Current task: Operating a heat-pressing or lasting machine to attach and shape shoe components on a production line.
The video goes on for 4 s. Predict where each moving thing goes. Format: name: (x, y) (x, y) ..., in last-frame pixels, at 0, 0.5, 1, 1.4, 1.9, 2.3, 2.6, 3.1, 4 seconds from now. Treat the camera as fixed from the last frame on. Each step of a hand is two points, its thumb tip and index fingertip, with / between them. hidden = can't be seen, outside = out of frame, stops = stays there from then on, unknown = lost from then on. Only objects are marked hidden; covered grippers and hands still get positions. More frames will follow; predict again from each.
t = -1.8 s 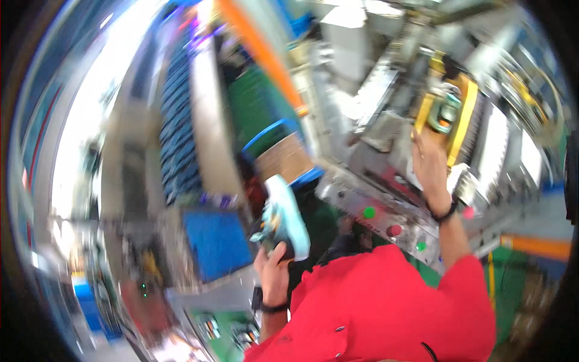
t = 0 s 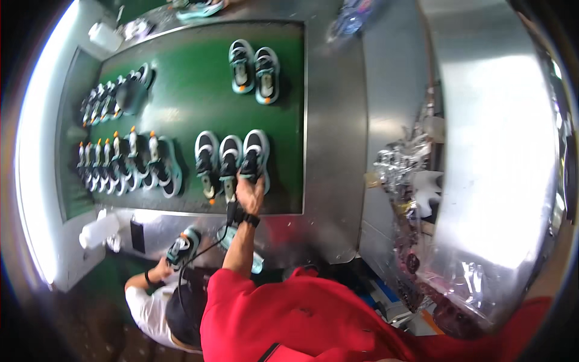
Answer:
black and mint sneaker: (254, 158) (231, 161) (257, 158) stops
black and mint sneaker: hidden (507, 25) (518, 27) hidden outside outside outside outside outside
black and mint sneaker: hidden hidden hidden hidden outside outside outside outside (369, 349)
left hand: (263, 177)/(246, 165) (261, 174)/(250, 161) (259, 169)/(253, 165) (393, 313)/(412, 285) outside outside outside outside (360, 342)/(360, 336)

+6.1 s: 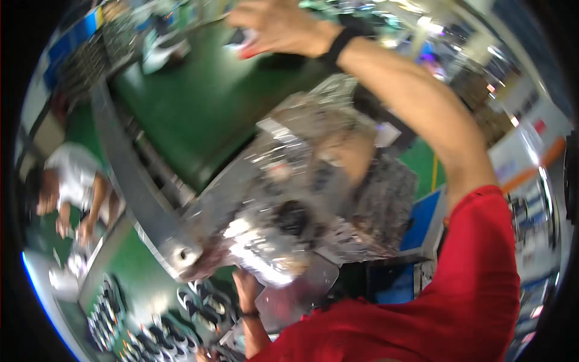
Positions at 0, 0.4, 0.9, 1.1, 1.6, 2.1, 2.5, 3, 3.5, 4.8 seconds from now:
black and mint sneaker: (242, 38) (521, 171) (481, 289) (481, 316) outside (483, 337) (472, 297) (479, 298) (479, 298) hidden
black and mint sneaker: hidden hidden (490, 320) (490, 320) (482, 301) (486, 303) (480, 282) (446, 297) (366, 319) (214, 290)
left hand: (250, 276)/(249, 272) (372, 280)/(357, 250) (481, 291)/(480, 286) (481, 317)/(480, 312) (475, 306)/(475, 293) (480, 302)/(477, 303) (465, 287)/(460, 279) (428, 306)/(426, 303) (354, 320)/(349, 319) (231, 297)/(216, 303)
right hand: (241, 43)/(241, 18) (539, 127)/(528, 102) (500, 304)/(497, 288) (480, 330)/(483, 322) outside (489, 337)/(490, 340) (478, 295)/(479, 298) (456, 301)/(457, 299) (426, 294)/(427, 293) (184, 42)/(171, 32)

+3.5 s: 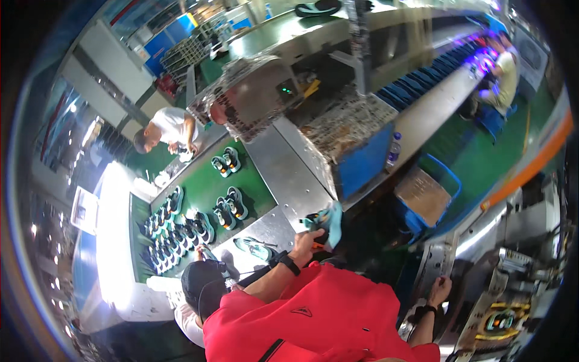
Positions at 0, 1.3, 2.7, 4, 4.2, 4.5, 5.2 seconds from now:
black and mint sneaker: (324, 225) (251, 191) hidden hidden hidden hidden (245, 211)
black and mint sneaker: hidden (225, 46) (460, 327) (477, 354) (479, 346) (484, 349) hidden
black and mint sneaker: hidden hidden outside (480, 344) (469, 297) (419, 284) (297, 241)
left hand: (321, 230)/(321, 232) (261, 201)/(250, 204) (448, 313)/(453, 308) (455, 325)/(460, 318) (437, 285)/(444, 274) (394, 281)/(396, 275) (301, 243)/(301, 242)
right hand: (441, 278)/(443, 276) (231, 42)/(224, 39) (435, 344)/(462, 337) (483, 355)/outside (485, 344)/(484, 351) (469, 340)/(477, 337) (448, 275)/(452, 273)

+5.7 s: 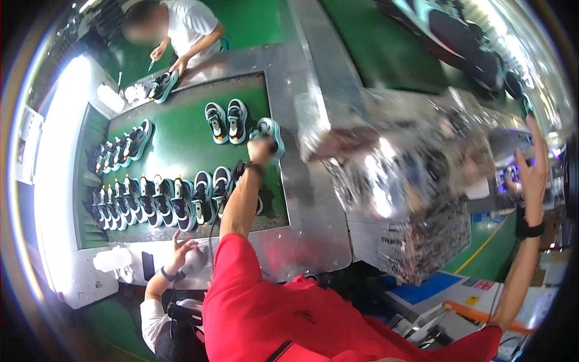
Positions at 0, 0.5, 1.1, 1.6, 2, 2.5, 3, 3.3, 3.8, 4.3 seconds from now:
black and mint sneaker: (268, 138) (257, 120) stops
black and mint sneaker: (448, 41) (441, 36) hidden outside outside outside outside outside outside outside
left hand: (269, 140)/(265, 140) (325, 225)/(324, 218) (425, 288)/(433, 264) outside outside outside outside outside outside outside
right hand: (525, 154)/(530, 124) (489, 87)/(488, 61) unknown

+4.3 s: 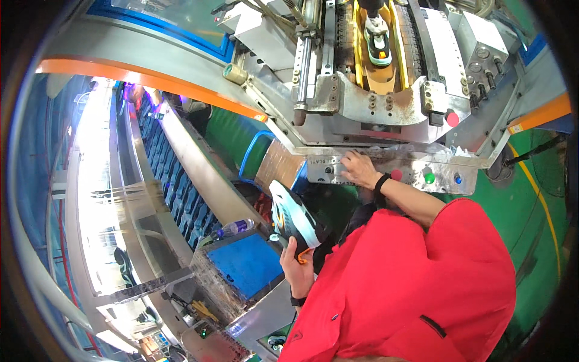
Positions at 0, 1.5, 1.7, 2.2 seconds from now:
black and mint sneaker: (293, 220) (299, 319) (294, 326) (295, 327)
left hand: (289, 240)/(294, 232) (306, 309)/(310, 309) (303, 316)/(306, 317) (304, 312)/(306, 317)
right hand: (345, 171)/(345, 163) outside (109, 227)/(105, 217) (173, 348)/(173, 344)

